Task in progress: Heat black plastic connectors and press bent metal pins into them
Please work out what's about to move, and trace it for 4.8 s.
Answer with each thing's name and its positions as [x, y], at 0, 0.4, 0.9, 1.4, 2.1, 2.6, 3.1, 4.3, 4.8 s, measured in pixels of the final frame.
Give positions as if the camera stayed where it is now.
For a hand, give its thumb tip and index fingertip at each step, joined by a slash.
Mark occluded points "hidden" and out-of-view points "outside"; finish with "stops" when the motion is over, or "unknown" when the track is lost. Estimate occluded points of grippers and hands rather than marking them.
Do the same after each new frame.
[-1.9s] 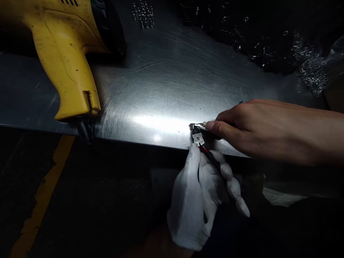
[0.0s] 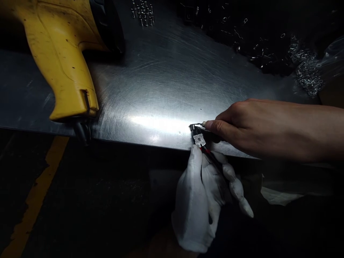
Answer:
red and black pliers: [203, 150] [202, 151] [202, 150] [200, 151] [200, 151] [200, 151] [199, 152] [197, 151] [196, 151]
left hand: [199, 145]/[232, 160] [199, 145]/[230, 160] [195, 147]/[225, 162] [193, 146]/[224, 162] [190, 146]/[221, 164] [193, 147]/[220, 164] [190, 151]/[222, 164] [190, 148]/[220, 164] [191, 152]/[214, 166]
right hand: [215, 132]/[225, 147] [217, 137]/[236, 145] [220, 134]/[234, 144] [208, 126]/[235, 140] [203, 126]/[233, 138] [202, 125]/[230, 139] [199, 123]/[229, 139] unknown

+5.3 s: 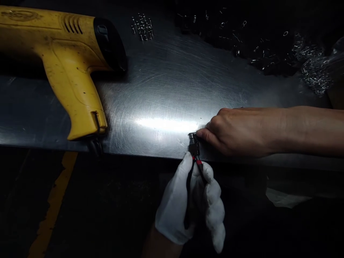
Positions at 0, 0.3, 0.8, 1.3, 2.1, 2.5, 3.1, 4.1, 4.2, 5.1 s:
red and black pliers: [196, 161] [194, 161] [191, 164] [189, 165] [187, 166] [186, 167] hidden [197, 159] [198, 159] [204, 162]
cream-handled cutters: hidden hidden [208, 134] [203, 135] [202, 135] [211, 130] [227, 138] [241, 128] [236, 132] [230, 139]
small bent metal pin: [191, 135] [191, 135] [189, 137] [187, 139] [185, 140] [184, 140] hidden [208, 141] [210, 142] [217, 146]
left hand: [193, 158]/[212, 176] [189, 161]/[207, 176] [184, 164]/[203, 180] [182, 165]/[199, 184] [184, 163]/[193, 188] [180, 164]/[192, 190] unknown
right hand: [197, 134]/[224, 148] [200, 134]/[223, 147] [211, 138]/[228, 155] [207, 141]/[223, 152] [203, 141]/[218, 152] [207, 135]/[222, 148] [222, 144]/[223, 149] [228, 143]/[230, 147] [224, 144]/[227, 150] [226, 150]/[229, 156]

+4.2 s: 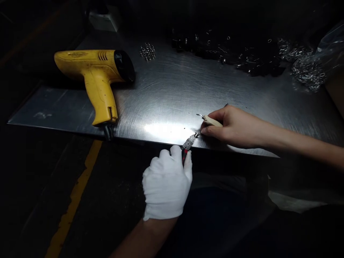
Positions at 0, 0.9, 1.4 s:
cream-handled cutters: [211, 121] [209, 128] [211, 133]
right hand: [201, 130]/[207, 137] [206, 137]/[210, 143] [208, 139]/[212, 145]

